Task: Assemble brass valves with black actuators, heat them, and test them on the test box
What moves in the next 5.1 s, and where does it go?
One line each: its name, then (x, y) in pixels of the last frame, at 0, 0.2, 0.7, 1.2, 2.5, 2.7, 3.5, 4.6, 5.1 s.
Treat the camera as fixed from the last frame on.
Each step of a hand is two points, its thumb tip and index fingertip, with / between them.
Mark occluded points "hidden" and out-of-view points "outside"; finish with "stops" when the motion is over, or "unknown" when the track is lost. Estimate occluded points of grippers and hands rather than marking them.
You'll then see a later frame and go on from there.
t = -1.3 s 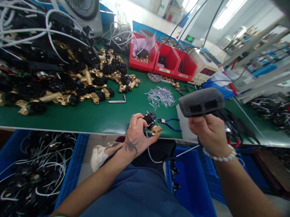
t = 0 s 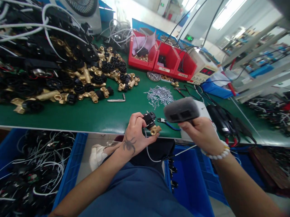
black mallet: (184, 117) (169, 123) (176, 120) (161, 109) (137, 100) stops
black actuator with brass valve: (150, 123) (149, 122) (150, 123) (144, 126) (175, 129) (162, 129) (171, 138) (176, 146) (168, 136)
left hand: (155, 133)/(145, 128) (155, 133)/(145, 128) (155, 133)/(145, 129) (150, 138)/(139, 132) (168, 135)/(165, 119) (163, 124)/(160, 122) (174, 138)/(163, 126) (186, 158)/(167, 128) unknown
right hand: (173, 121)/(185, 132) (168, 126)/(179, 135) (166, 126)/(179, 135) (153, 109)/(153, 112) (180, 138)/(177, 116) (180, 124)/(183, 103) (193, 102)/(193, 103) (199, 100)/(198, 106) unknown

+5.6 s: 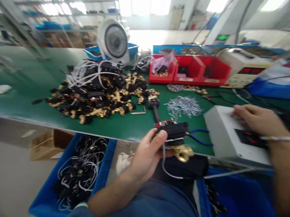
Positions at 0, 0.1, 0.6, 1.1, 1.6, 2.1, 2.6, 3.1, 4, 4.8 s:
black actuator with brass valve: (174, 136) (174, 136) (174, 137) (173, 136) (171, 136) (167, 139) (168, 140) (164, 134) (166, 135) (151, 140)
left hand: (167, 129)/(170, 129) (167, 130)/(172, 130) (164, 131)/(168, 127) (165, 129)/(168, 124) (161, 131)/(176, 132) (156, 132)/(175, 134) (156, 132)/(175, 135) (154, 130)/(174, 132) (155, 130)/(174, 131) (151, 134)/(173, 133)
right hand: (237, 109)/(236, 115) (237, 110)/(235, 116) (235, 109)/(233, 116) (234, 109)/(234, 116) (239, 106)/(233, 115) (236, 107)/(231, 114) (232, 110)/(231, 114) (230, 112)/(231, 114) (229, 112)/(232, 113) (227, 115)/(230, 115)

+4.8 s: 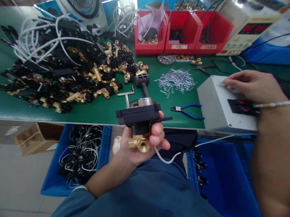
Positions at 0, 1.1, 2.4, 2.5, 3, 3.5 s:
black actuator with brass valve: (140, 121) (141, 125) (140, 124) (139, 123) (160, 114) (161, 114)
left hand: (139, 114)/(163, 110) (144, 109)/(164, 117) (151, 116)/(162, 116) (149, 113)/(161, 116) (144, 109)/(169, 108) (146, 106)/(166, 104)
right hand: (222, 84)/(225, 83) (227, 78)/(225, 79) (227, 80)/(226, 78) (227, 80)/(226, 79) (227, 79)/(225, 79) (231, 78)/(230, 76)

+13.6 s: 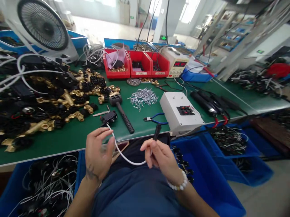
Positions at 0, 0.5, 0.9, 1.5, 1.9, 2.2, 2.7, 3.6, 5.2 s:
black actuator with white cable: (109, 118) (111, 120) (111, 120) (112, 121) (112, 120) (111, 120) (109, 124) (132, 141) (115, 128)
white test box cable: hidden (184, 133) (181, 134) (198, 135) (193, 130) (190, 130) (184, 134) (172, 139) (172, 139)
left hand: (115, 138)/(114, 131) (147, 147)/(149, 140) (146, 148)/(150, 141) (148, 150)/(149, 144) (149, 150)/(150, 146) (148, 151)/(148, 146) (108, 117)/(104, 113) (139, 158)/(127, 127) (77, 138)/(69, 134)
right hand: (148, 140)/(139, 151) (179, 134)/(186, 133) (169, 133)/(169, 136) (180, 141)/(176, 140) (177, 136)/(171, 138) (172, 137)/(167, 138) (170, 144)/(170, 149) (176, 90)/(173, 97) unknown

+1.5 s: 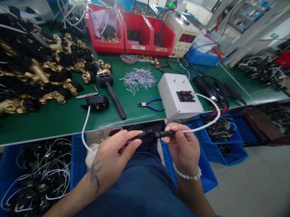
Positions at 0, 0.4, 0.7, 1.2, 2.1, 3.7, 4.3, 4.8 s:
black actuator with white cable: (97, 103) (97, 102) (96, 102) (98, 108) (120, 129) (105, 113) (104, 118) (111, 113)
brass valve with black collar: hidden hidden hidden hidden hidden (46, 125) (119, 133) (123, 133)
white test box cable: (206, 125) (200, 118) (197, 118) (185, 123) (170, 128) stops
left hand: (140, 139)/(142, 133) (140, 139)/(142, 134) (139, 140)/(141, 135) (94, 98)/(91, 95) (127, 149)/(111, 111) (57, 123)/(46, 118) (98, 117)/(108, 111) (115, 113)/(107, 103)
right hand: (178, 131)/(174, 129) (175, 125)/(168, 127) (169, 125)/(163, 127) (166, 132)/(165, 137) (180, 71)/(175, 79) unknown

